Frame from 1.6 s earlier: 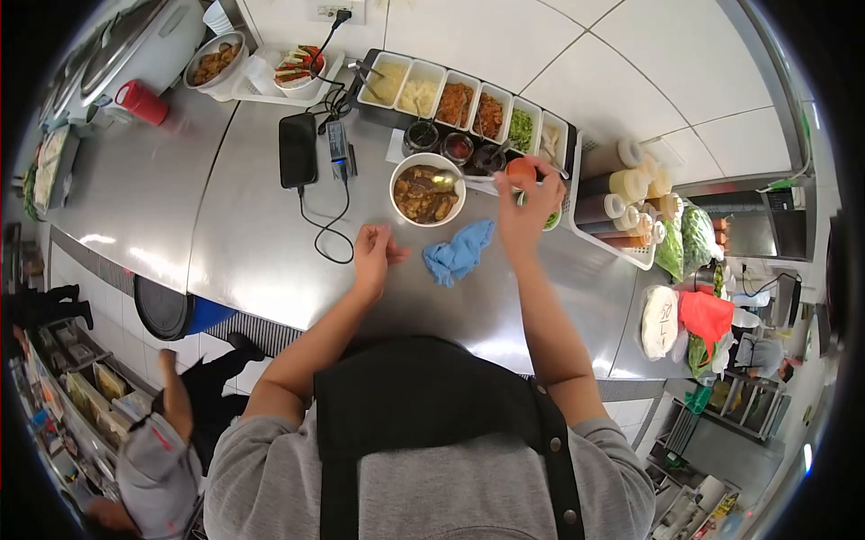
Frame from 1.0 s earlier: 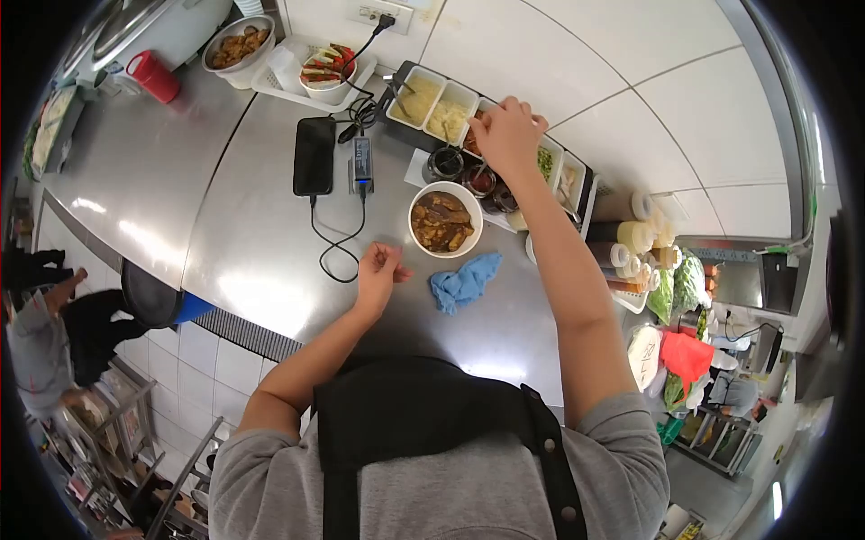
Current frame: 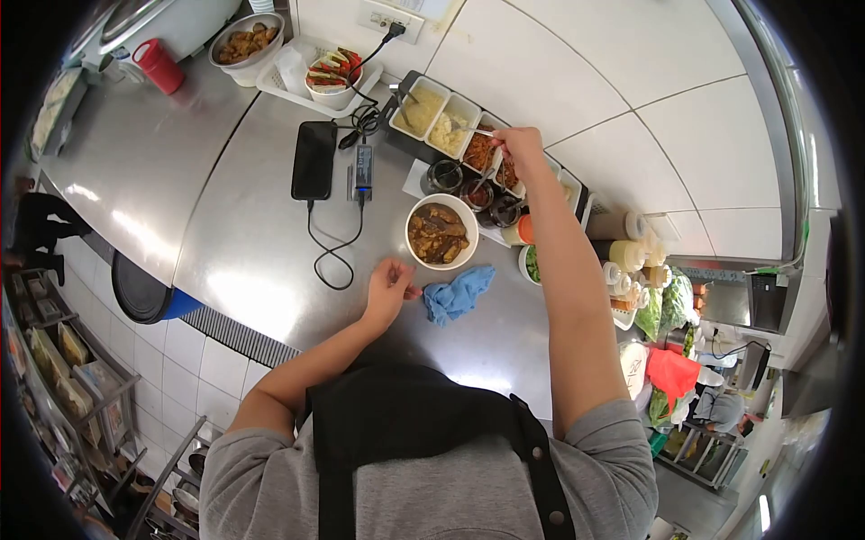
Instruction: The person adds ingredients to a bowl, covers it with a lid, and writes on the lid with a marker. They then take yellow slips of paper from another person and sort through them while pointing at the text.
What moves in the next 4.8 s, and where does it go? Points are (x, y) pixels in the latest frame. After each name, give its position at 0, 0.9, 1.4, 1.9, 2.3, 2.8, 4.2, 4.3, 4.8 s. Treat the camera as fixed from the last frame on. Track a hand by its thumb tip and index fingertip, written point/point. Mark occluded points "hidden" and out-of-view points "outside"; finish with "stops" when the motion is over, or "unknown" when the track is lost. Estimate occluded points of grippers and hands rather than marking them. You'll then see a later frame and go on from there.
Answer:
white paper bowl of stew: (441, 232) (441, 232) (441, 233) (430, 264) (539, 353) (594, 361) (587, 362) stops
clear plastic lid: hidden hidden hidden hidden (647, 411) (647, 411) (645, 382) (639, 372) (612, 377)
metal spoon: (469, 130) (477, 236) (482, 135) (502, 156) hidden hidden hidden hidden hidden
left hand: (412, 266)/(406, 274) (396, 268)/(392, 275) (412, 239)/(404, 240) (400, 276)/(394, 279) (524, 359)/(525, 357) (591, 373)/(586, 366) (645, 385)/(643, 383) (639, 382)/(637, 378) (606, 383)/(600, 381)
right hand: (494, 132)/(493, 138) (510, 249)/(511, 243) (507, 138)/(507, 139) (534, 228)/(552, 205) (513, 458)/(517, 454) (506, 509)/(507, 508) (645, 401)/(663, 370) (635, 396)/(652, 361) (611, 403)/(622, 373)

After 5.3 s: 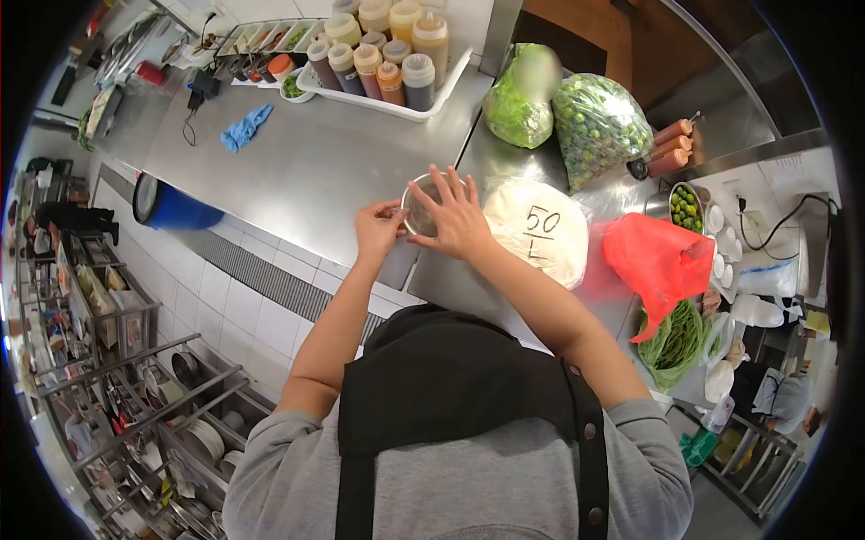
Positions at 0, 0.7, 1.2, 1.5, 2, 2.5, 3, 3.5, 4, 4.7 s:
white paper bowl of stew: (427, 207) (427, 207) (432, 205) (419, 196) (436, 200) (446, 224) (454, 220) (454, 219) (451, 211) (452, 219)
clear plastic lid: (428, 205) (455, 205) (439, 205) (425, 196) (443, 200) (449, 224) (453, 219) (453, 216) (461, 232) (452, 217)
left hand: (406, 211)/(402, 203) (473, 214)/(444, 171) (432, 176)/(422, 175) (397, 173)/(397, 177) (432, 184)/(424, 176) (434, 255)/(405, 218) (455, 256)/(430, 196) (456, 248)/(433, 195) (422, 211)/(417, 203) (419, 192)/(403, 175)
right hand: (414, 239)/(414, 183) (615, 331)/(636, 309) (656, 361)/(664, 345) (663, 352)/(669, 338) (636, 347)/(638, 339) (500, 212)/(491, 218) (485, 190)/(483, 193) (489, 190)/(484, 195) (499, 199)/(493, 204) (463, 192)/(483, 183)

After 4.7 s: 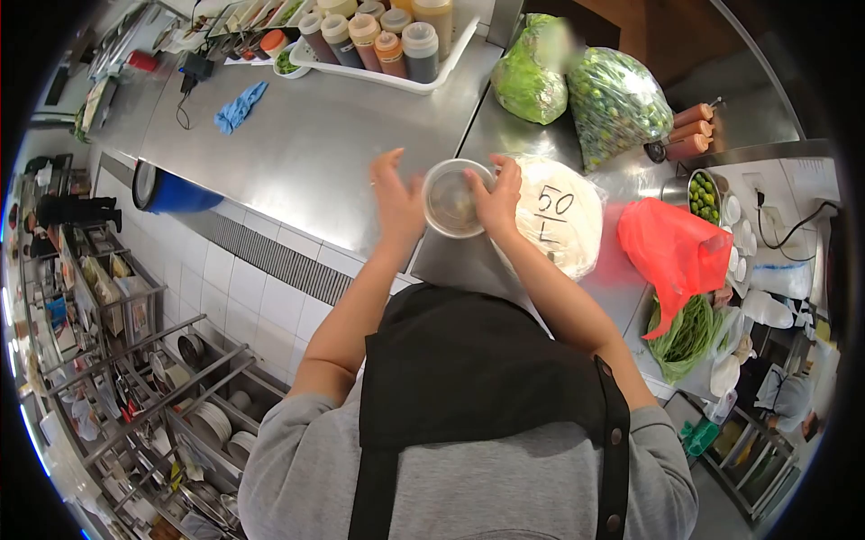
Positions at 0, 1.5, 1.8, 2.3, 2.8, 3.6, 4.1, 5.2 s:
white paper bowl of stew: (458, 198) (419, 182) stops
clear plastic lid: (458, 197) (421, 183) stops
strip of clear tape: hidden hidden hidden (714, 285) (713, 359) (712, 358) (677, 339) (425, 183)
left hand: (421, 171)/(404, 153) (710, 302)/(712, 298) (711, 283)/(707, 280) (703, 254)/(703, 266) (691, 265)/(689, 268) (691, 266)/(686, 263) (690, 215)/(694, 194) (376, 167)/(339, 158)
right hand: (470, 170)/(491, 160) (723, 297)/(716, 294) (694, 257)/(689, 264) (716, 281)/(712, 285) (702, 414)/(703, 411) (701, 410)/(703, 408) (675, 397)/(676, 382) (481, 204)/(501, 196)

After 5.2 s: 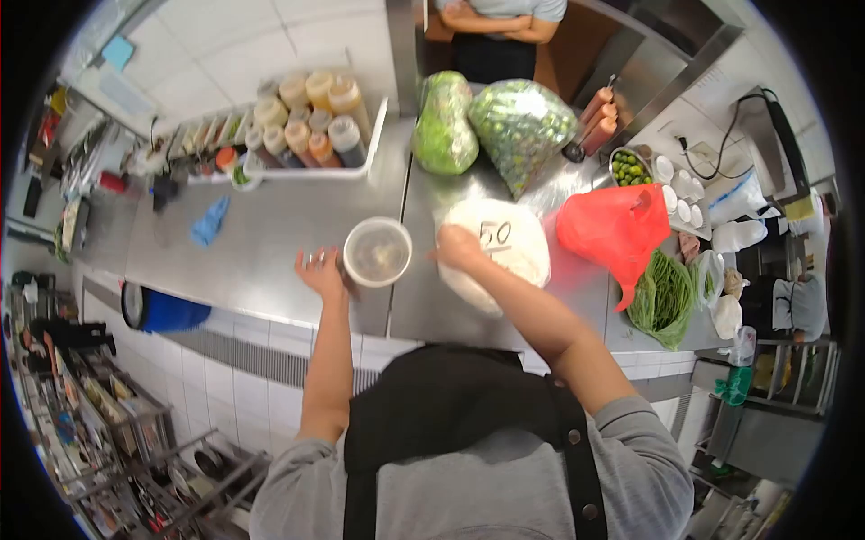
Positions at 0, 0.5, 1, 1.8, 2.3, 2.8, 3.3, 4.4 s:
white paper bowl of stew: (377, 252) (377, 252) (369, 253) (470, 287) (598, 316) (602, 312) (646, 313) (646, 313)
clear plastic lid: (377, 251) (377, 251) (370, 253) (474, 286) (601, 316) (603, 312) (645, 312) (645, 312)
left hand: (335, 251)/(304, 251) (340, 253)/(311, 248) (350, 256)/(355, 252) (451, 284)/(461, 271) (583, 311)/(588, 298) (420, 194)/(406, 188) (628, 257)/(590, 226) (671, 289)/(670, 258)
right hand: (430, 257)/(445, 245) (404, 260)/(420, 248) (383, 263)/(395, 249) (505, 292)/(503, 280) (629, 316)/(614, 306) (617, 300)/(610, 300) (713, 246)/(709, 245) (801, 293)/(806, 290)

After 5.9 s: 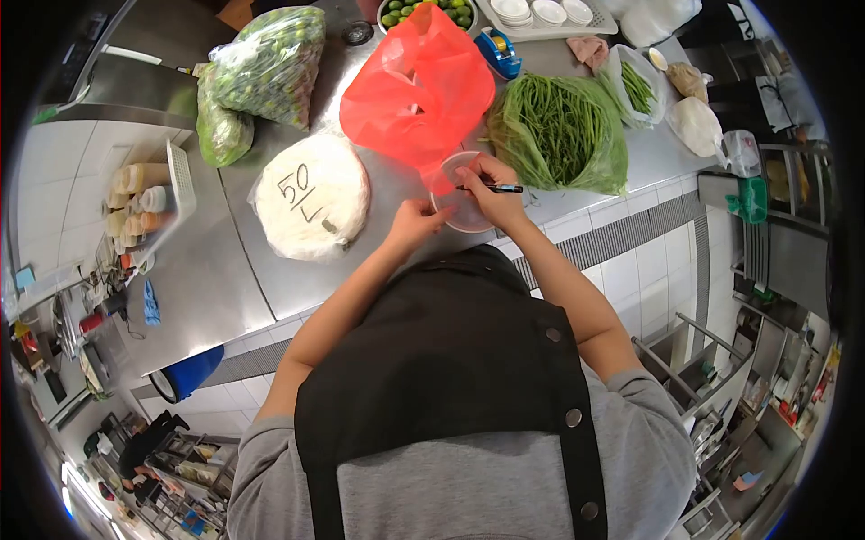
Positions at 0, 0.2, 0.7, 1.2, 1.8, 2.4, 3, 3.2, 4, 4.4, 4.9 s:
black marker: (495, 189) (499, 185) (497, 188) (496, 187) (504, 181) (503, 178) (503, 178) (508, 177) (511, 172) (513, 174) (518, 172)
right hand: (459, 174)/(470, 185) (461, 183)/(479, 196) (471, 182)/(494, 189) (468, 179)/(491, 188) (475, 172)/(497, 183) (477, 171)/(498, 178) (479, 169)/(499, 177) (484, 167)/(502, 175) (487, 165)/(504, 171) (490, 162)/(505, 172) (493, 159)/(511, 169)

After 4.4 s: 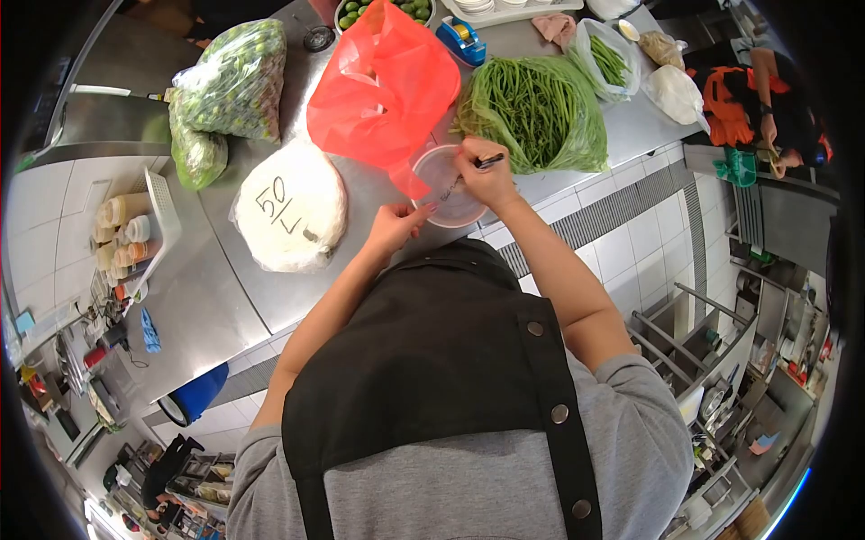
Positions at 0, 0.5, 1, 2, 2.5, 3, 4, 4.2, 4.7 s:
black marker: (485, 162) (491, 159) (509, 149) (462, 198) (437, 138) hidden hidden hidden hidden
black marker cap: hidden hidden hidden (382, 200) (370, 169) hidden hidden hidden hidden
left hand: (432, 206)/(419, 227) (431, 207)/(416, 227) (421, 231)/(401, 228) (401, 207)/(404, 189) (394, 177)/(384, 138) (355, 225)/(350, 207) (481, 201)/(480, 188) (483, 194)/(488, 180) (398, 190)/(401, 181)
right hand: (461, 153)/(477, 161) (464, 149)/(483, 157) (475, 126)/(486, 145) (446, 222)/(451, 205) (451, 153)/(463, 142) unknown

